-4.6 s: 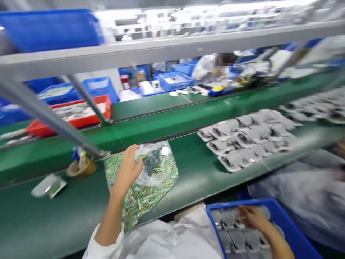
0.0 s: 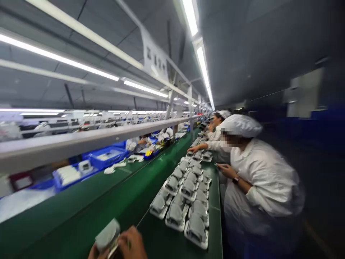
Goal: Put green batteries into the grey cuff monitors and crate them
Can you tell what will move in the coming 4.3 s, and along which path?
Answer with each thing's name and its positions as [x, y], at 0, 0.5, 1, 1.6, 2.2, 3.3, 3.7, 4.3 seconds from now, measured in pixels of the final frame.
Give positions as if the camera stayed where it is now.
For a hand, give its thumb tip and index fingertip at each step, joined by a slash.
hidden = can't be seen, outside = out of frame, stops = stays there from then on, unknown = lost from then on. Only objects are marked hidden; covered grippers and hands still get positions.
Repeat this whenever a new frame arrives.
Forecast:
grey cuff monitor: [108, 237] [114, 245] [116, 245] [120, 241] [122, 239] [117, 241] [117, 244] [117, 240]
green battery: hidden [116, 257] [125, 243] hidden hidden hidden hidden hidden
green battery: hidden hidden [139, 244] [133, 248] hidden hidden hidden [139, 245]
right hand: [118, 235]/[117, 234] [123, 251]/[120, 251] [130, 238]/[128, 238] [119, 252]/[127, 247] [119, 255]/[126, 242] [131, 244]/[127, 239] [129, 237]/[128, 240] [127, 241]/[127, 239]

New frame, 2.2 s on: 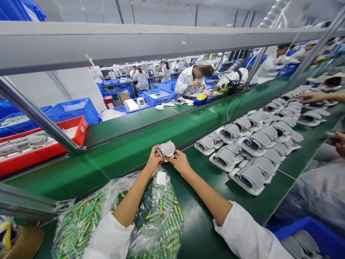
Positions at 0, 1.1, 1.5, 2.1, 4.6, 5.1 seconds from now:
grey cuff monitor: [167, 150] [163, 150] [163, 151] [163, 149] [162, 155] [162, 158]
left hand: [164, 160]/[161, 147] [165, 155]/[155, 146] [165, 155]/[157, 146] [163, 159]/[156, 148] [159, 151]/[157, 156] [160, 145]/[158, 157]
right hand: [165, 157]/[169, 153] [174, 155]/[170, 151] [172, 151]/[171, 152] [172, 152]/[171, 152] [168, 153]/[170, 163] [168, 155]/[164, 162]

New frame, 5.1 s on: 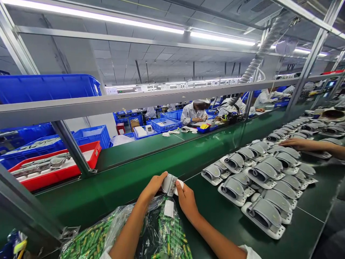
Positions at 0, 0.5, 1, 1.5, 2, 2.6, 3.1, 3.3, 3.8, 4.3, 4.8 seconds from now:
grey cuff monitor: [171, 184] [173, 185] [177, 179] [185, 176] [180, 188] [168, 172] [166, 179] [166, 178] [167, 179] [170, 178] [172, 176]
green battery: hidden hidden hidden hidden hidden [184, 194] [181, 195] [180, 195] [177, 196] [190, 194] [204, 192]
left hand: [169, 171]/[167, 183] [169, 171]/[172, 178] [174, 187]/[174, 186] [179, 187]/[179, 181] [175, 172]/[183, 188] [161, 171]/[165, 165] [160, 178]/[168, 172] [160, 179]/[166, 173] [161, 178]/[166, 174] [164, 179]/[170, 175] [176, 184]/[170, 176]
right hand: [177, 181]/[173, 189] [177, 180]/[174, 183] [185, 173]/[184, 184] [186, 174]/[186, 180] [184, 174]/[181, 184] [179, 184]/[177, 183] [174, 181]/[176, 190] [174, 186]/[175, 186] [173, 183]/[179, 188] [171, 186]/[175, 186] [177, 184]/[177, 190]

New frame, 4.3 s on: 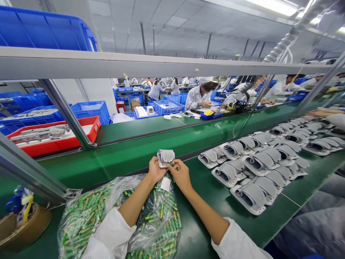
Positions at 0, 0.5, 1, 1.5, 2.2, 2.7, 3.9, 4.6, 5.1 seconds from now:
green battery: [175, 166] [173, 163] [176, 165] [176, 164] hidden hidden hidden [182, 164] [174, 161]
green battery: [184, 173] [198, 172] [213, 171] stops
left hand: [160, 157]/[167, 154] [172, 163]/[167, 155] [168, 166]/[167, 158] [169, 166]/[167, 157] [172, 160]/[170, 154] [170, 158]/[169, 153] [164, 158]/[167, 154] stops

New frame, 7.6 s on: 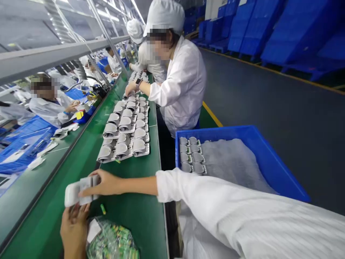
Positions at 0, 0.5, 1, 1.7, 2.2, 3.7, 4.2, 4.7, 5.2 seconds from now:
grey cuff monitor: [82, 191] [221, 168] [217, 179] hidden hidden hidden hidden hidden hidden
grey cuff monitor: [105, 153] [105, 153] [105, 153] [105, 153] [105, 153] [80, 197] [80, 206] [70, 209] [75, 208]
green battery: [103, 209] [103, 209] [103, 209] hidden hidden hidden hidden [72, 204] [79, 204]
left hand: [93, 202]/[78, 200] [97, 201]/[95, 195] [96, 204]/[98, 197] [74, 222]/[83, 216] [85, 211]/[88, 210] [79, 197]/[73, 204] [70, 211]/[67, 213] [60, 218]/[64, 215] [66, 213]/[70, 208]
right hand: [75, 202]/[89, 180] [217, 165]/[220, 165] [210, 172]/[219, 176] [96, 223]/[95, 215] [111, 176]/[108, 174] [105, 182]/[103, 185] [88, 189]/[87, 186] [72, 202]/[77, 195] [79, 202]/[83, 198]

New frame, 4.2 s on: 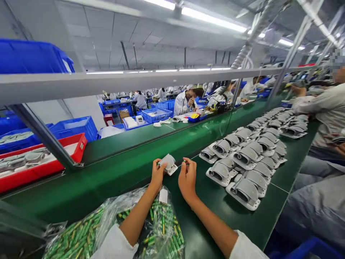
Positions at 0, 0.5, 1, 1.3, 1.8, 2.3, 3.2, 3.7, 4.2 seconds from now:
green battery: hidden hidden hidden hidden hidden [202, 198] [169, 169] hidden hidden
green battery: hidden [171, 159] [172, 163] [169, 167] hidden hidden hidden hidden hidden
left hand: [167, 161]/[161, 159] [160, 158]/[159, 158] [163, 160]/[162, 159] [162, 159]/[164, 158] stops
right hand: [184, 162]/[182, 158] [172, 159]/[172, 157] [172, 162]/[173, 162] [171, 165]/[171, 166] [167, 170]/[166, 173] [205, 193]/[202, 188] [168, 169]/[170, 168] [163, 168]/[167, 167] [163, 170]/[167, 168]

